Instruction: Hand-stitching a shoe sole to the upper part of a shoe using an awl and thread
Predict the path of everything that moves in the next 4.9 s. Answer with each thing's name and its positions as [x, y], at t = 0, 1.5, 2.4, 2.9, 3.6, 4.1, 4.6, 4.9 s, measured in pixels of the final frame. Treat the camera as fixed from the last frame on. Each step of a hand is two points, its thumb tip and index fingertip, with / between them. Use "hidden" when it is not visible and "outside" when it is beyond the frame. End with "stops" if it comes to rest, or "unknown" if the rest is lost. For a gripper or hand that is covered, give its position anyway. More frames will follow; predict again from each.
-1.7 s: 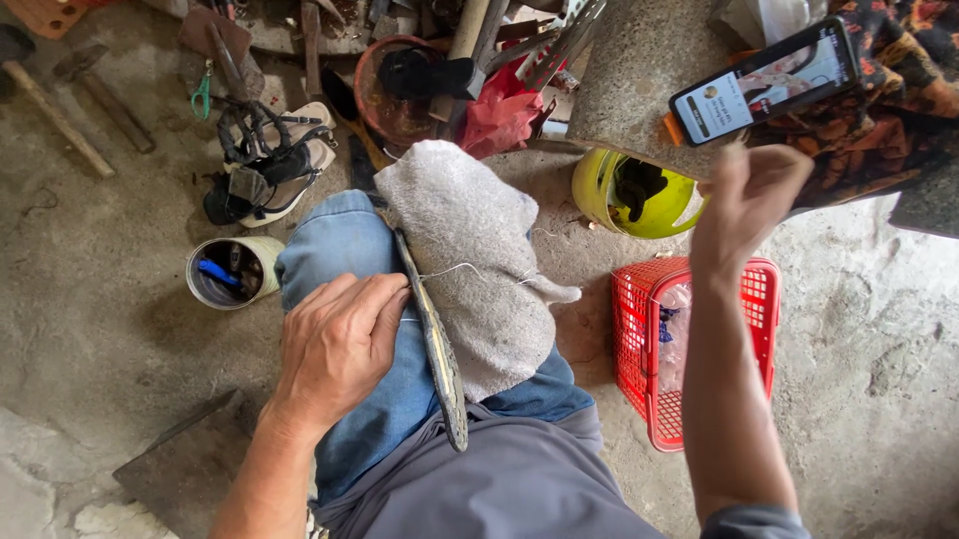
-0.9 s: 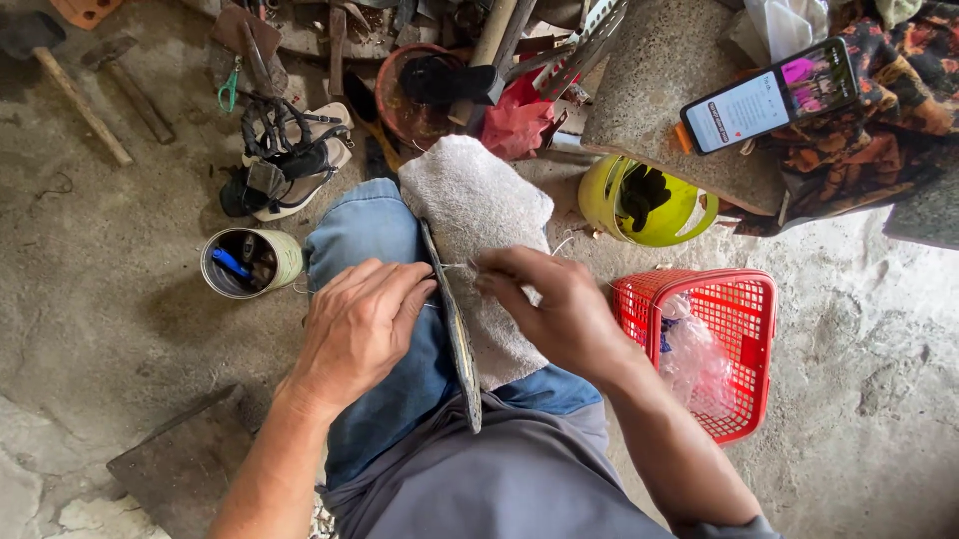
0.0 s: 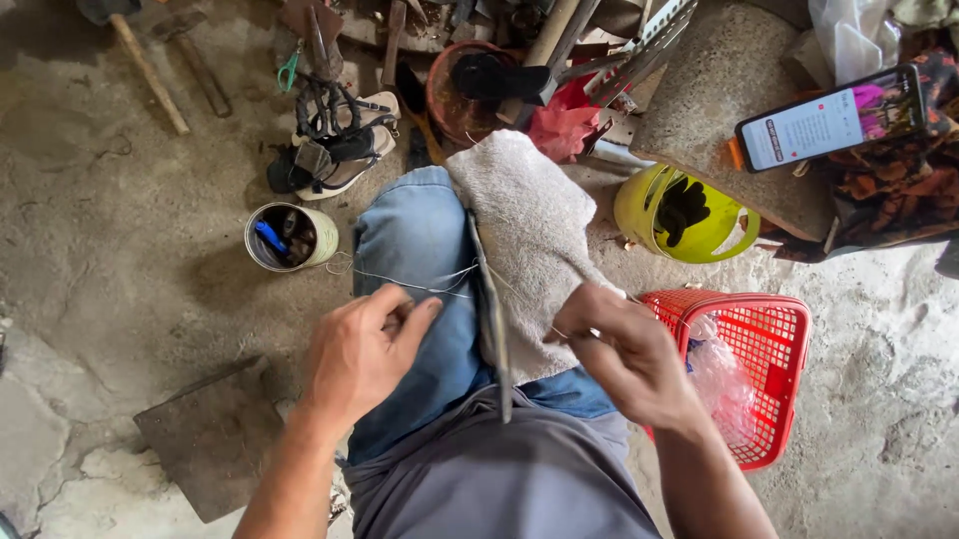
black shoe sole: [490, 311] [528, 304] [504, 313] [530, 307] [516, 315] [547, 302] [556, 299] [556, 298]
stitching awl: [408, 304] hidden hidden hidden [533, 341] [501, 286] [530, 279] [528, 279]
white thread: [450, 279] [331, 302] [389, 300] [388, 303] [402, 307] [389, 308] [414, 305] [413, 304]
left hand: [434, 310]/[402, 332] [161, 397]/[160, 400] [476, 305]/[475, 288] [245, 361]/[234, 328] [507, 336]/[521, 284] [487, 327]/[493, 281] [504, 328]/[530, 291] [501, 324]/[530, 288]
right hand: [572, 334]/[549, 344] [549, 350]/[573, 358] [598, 323]/[590, 274] [575, 303]/[564, 251] [565, 343]/[560, 329] [601, 333]/[598, 292] [596, 327]/[591, 280] [603, 329]/[595, 283]

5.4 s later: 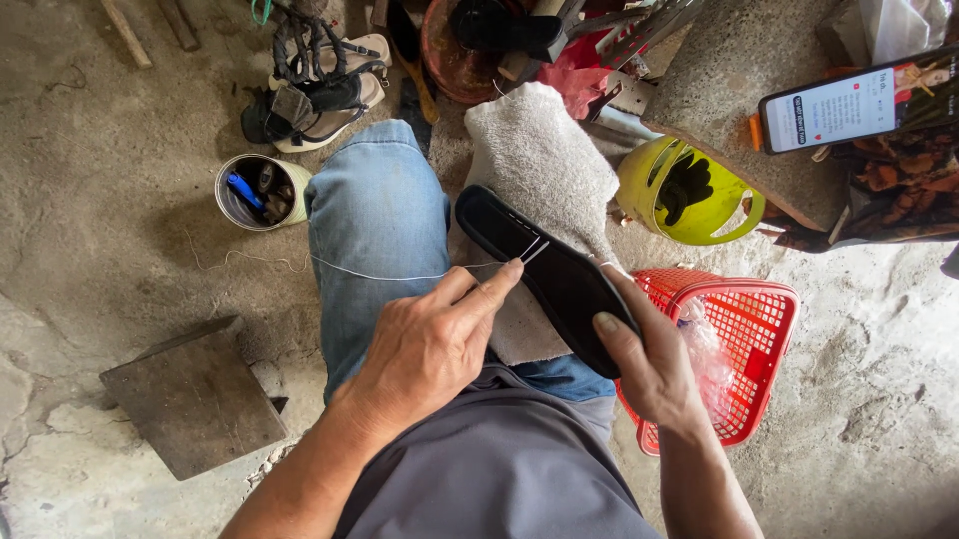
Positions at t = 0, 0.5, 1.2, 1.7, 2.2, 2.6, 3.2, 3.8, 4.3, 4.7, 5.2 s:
black shoe sole: [548, 279] [515, 286] [480, 303] [480, 303] [480, 303] [480, 303] [524, 300] [515, 304] [530, 292] [535, 290] [544, 285]
stitching awl: [523, 256] [490, 256] [462, 258] [477, 258] [390, 285] [420, 305] [514, 286] [506, 303] [499, 316] [522, 283] [512, 290]
white thread: [397, 279] [526, 277] [493, 251] [504, 266] [494, 270] [458, 270] [514, 265] [491, 287] [490, 259] [509, 247] [345, 283]
left hand: [488, 302]/[523, 265] [436, 294]/[488, 255] [427, 274]/[440, 269] [479, 272]/[462, 269] [442, 298]/[378, 315] [443, 302]/[418, 330] [498, 274]/[501, 277] [507, 343]/[490, 359] [475, 288]/[495, 284] [505, 275]/[510, 256] [157, 328]/[157, 330]
right hand: [587, 320]/[588, 264] [529, 358]/[531, 277] [608, 270]/[617, 266] [556, 321]/[542, 316] [524, 291]/[519, 244] [580, 455]/[564, 439] [548, 348]/[552, 283] [539, 350]/[528, 307] [568, 337]/[559, 316] [577, 332]/[564, 321] [590, 321]/[588, 335]

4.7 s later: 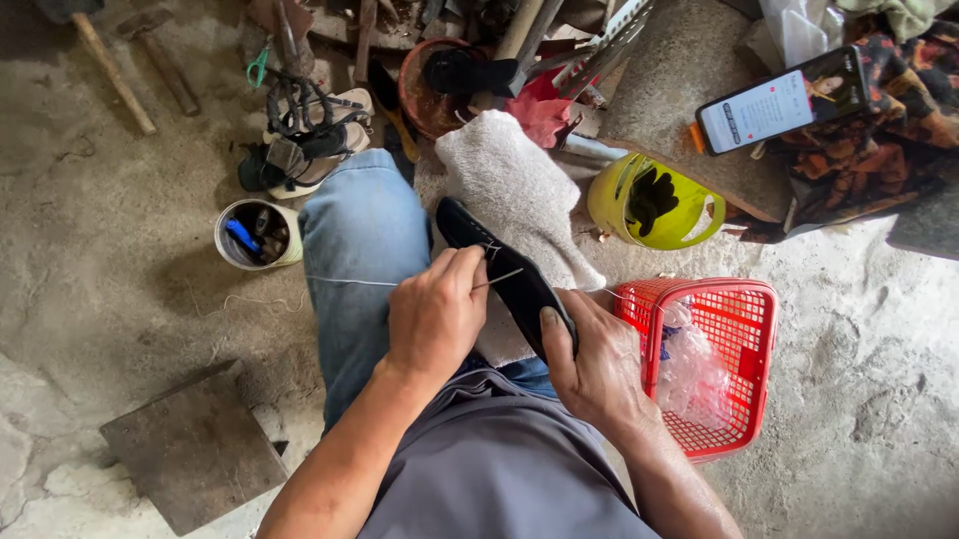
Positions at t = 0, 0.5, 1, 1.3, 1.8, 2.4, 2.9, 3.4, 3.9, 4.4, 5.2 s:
black shoe sole: [509, 279] [515, 274] [514, 267] [516, 268] [493, 271] [501, 285] [504, 277] [513, 271] [528, 275] [528, 277] [499, 276]
stitching awl: [499, 279] [490, 285] [480, 291] [474, 295] [491, 315] [509, 337] [516, 335] [523, 329] [488, 255] [516, 258] [480, 257]
white thread: [487, 252] [338, 296] [403, 272] [474, 249] [403, 249] [520, 246] [486, 256] [412, 280] [393, 280] [404, 277] [366, 259]
left hand: [483, 272]/[486, 255] [160, 361]/[159, 365] [168, 313]/[135, 294] [466, 285]/[447, 243] [297, 294]/[278, 258] [474, 331]/[487, 280] [483, 314]/[492, 278] [496, 306]/[503, 273] [456, 311]/[476, 272] [482, 304]/[516, 269] [447, 300]/[480, 261]
right hand: [550, 313]/[540, 308] [561, 301]/[562, 318] [555, 298]/[562, 318] [558, 302]/[556, 307] [523, 309]/[515, 283] [673, 242]/[680, 262] [538, 385]/[537, 275] [533, 330]/[549, 274] [563, 289]/[563, 257] [570, 300]/[568, 270] [524, 317]/[522, 257]

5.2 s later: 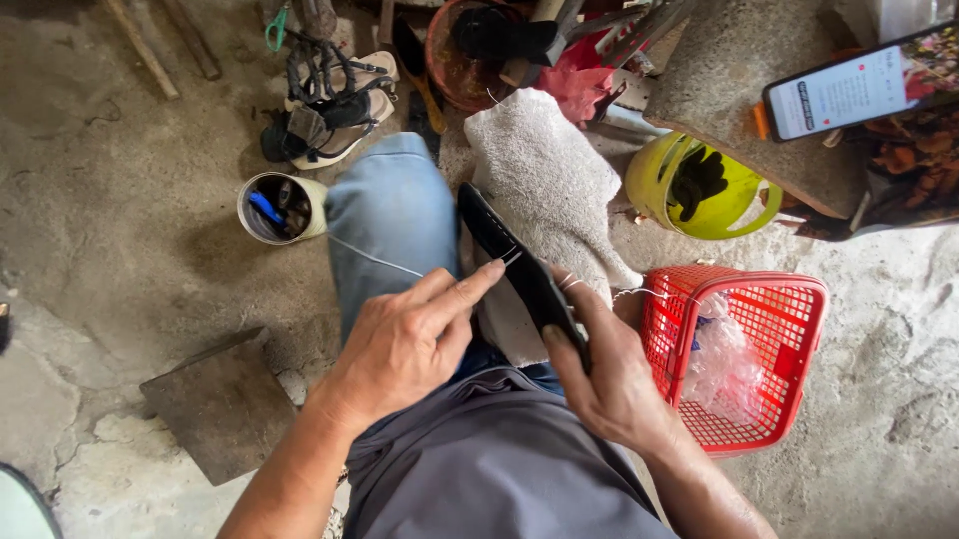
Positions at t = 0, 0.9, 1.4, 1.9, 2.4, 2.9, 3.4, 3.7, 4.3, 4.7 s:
black shoe sole: [524, 279] [488, 294] [488, 294] [488, 294] [488, 294] [488, 294] [488, 294] [501, 295] [509, 304] [483, 311]
stitching awl: [505, 262] [468, 260] [484, 254] [487, 254] [338, 319] [410, 298] [472, 290] hidden hidden hidden
white thread: [382, 260] [519, 267] [532, 241] [505, 248] [446, 268] [465, 257] [501, 261] [565, 236] [562, 246] [525, 245]
left hand: [467, 307]/[505, 267] [438, 284]/[462, 266] [470, 263]/[475, 266] [475, 262]/[479, 259] [389, 319]/[337, 347] [434, 296]/[440, 284] [474, 294]/[487, 293] [478, 294]/[495, 290] [479, 297]/[500, 281] [245, 496]/[303, 509]
right hand: [550, 331]/[551, 264] [601, 254]/[628, 257] [564, 248]/[567, 249] [533, 262]/[522, 247] [526, 306]/[527, 264] [527, 404]/[538, 344] [544, 362]/[552, 293] [718, 182]/[698, 236] [737, 218]/[713, 247] [637, 265]/[632, 245]

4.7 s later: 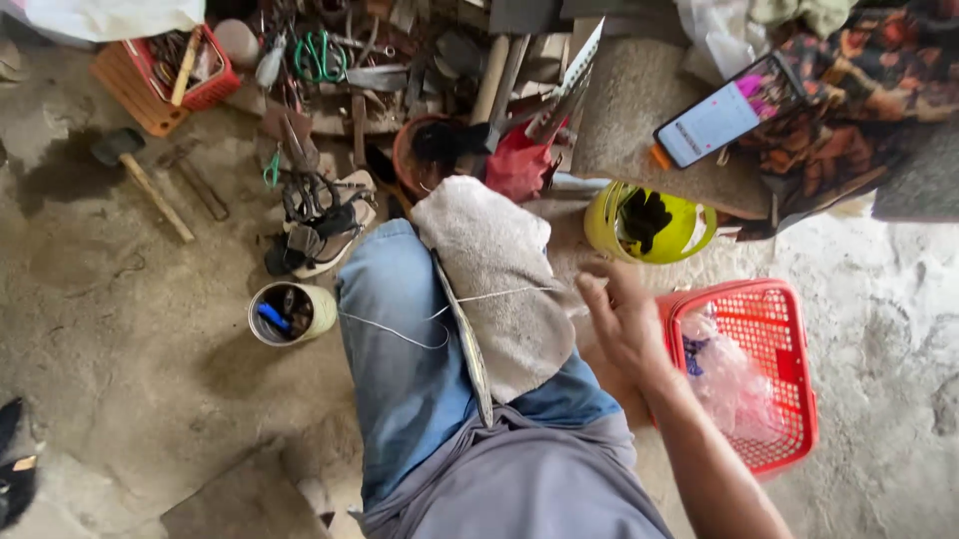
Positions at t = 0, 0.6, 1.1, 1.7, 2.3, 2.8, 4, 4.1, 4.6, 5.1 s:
black shoe sole: [465, 338] [465, 338] [466, 336] [479, 338] [468, 340] [497, 316] [522, 309] [523, 310] [485, 314] [462, 334]
stitching awl: hidden [337, 403] [400, 319] [437, 321] [437, 308] [411, 327] [508, 290] [509, 290] [465, 297] [428, 291]
white thread: [502, 293] [498, 293] [457, 307] [503, 288] [518, 271] [410, 317] [410, 317] [410, 317] [410, 317] [497, 310]
left hand: [279, 474]/[326, 498] [370, 361]/[381, 344] [404, 345]/[403, 315] [448, 312]/[444, 329] [444, 306]/[441, 326] [422, 325]/[412, 332] [485, 329]/[508, 300] [485, 328]/[507, 299] [437, 333]/[465, 293] [432, 300]/[434, 263]
right hand: [588, 281]/[583, 269] [585, 296]/[580, 285] [477, 339]/[469, 293] [490, 307]/[489, 301] [556, 279]/[555, 251] [524, 346]/[524, 302] [579, 324]/[562, 302] [576, 327]/[559, 302] [510, 359]/[503, 301] [603, 279]/[558, 242]

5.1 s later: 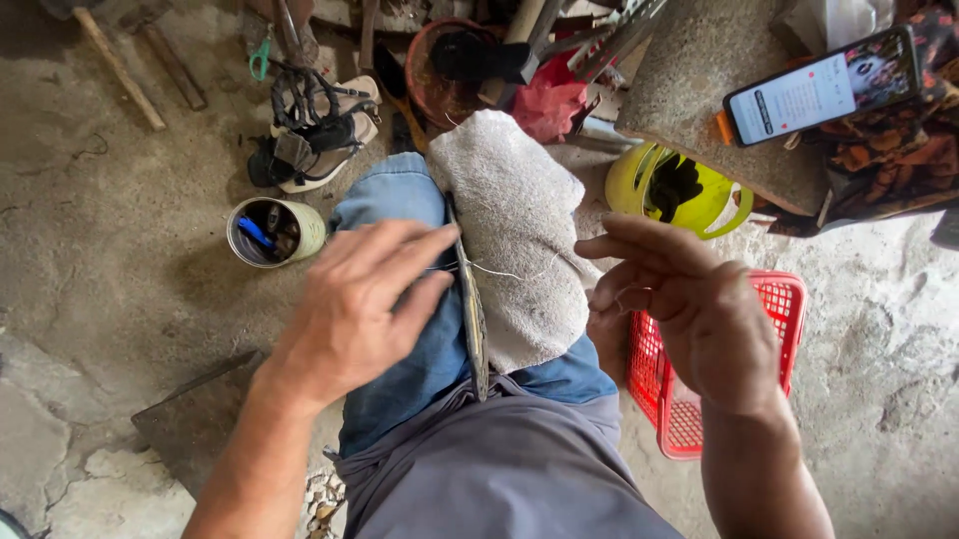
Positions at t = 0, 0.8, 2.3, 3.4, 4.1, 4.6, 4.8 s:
stitching awl: [447, 268] hidden hidden [400, 292] [349, 341] [401, 341] [463, 314]
white thread: [506, 274] [544, 251] [532, 239] [484, 250] [472, 270] [478, 255] [504, 243]
left hand: [449, 280]/[456, 235] [492, 246]/[509, 220] [474, 226]/[482, 174] [447, 288]/[446, 292] [366, 347]/[329, 377] [424, 333]/[415, 325] [454, 313]/[447, 315]
right hand: [657, 287]/[606, 228] [645, 344]/[631, 319] [603, 277]/[590, 266] [502, 307]/[486, 271] [563, 336]/[548, 321] [560, 474]/[562, 429] [449, 403]/[488, 315]

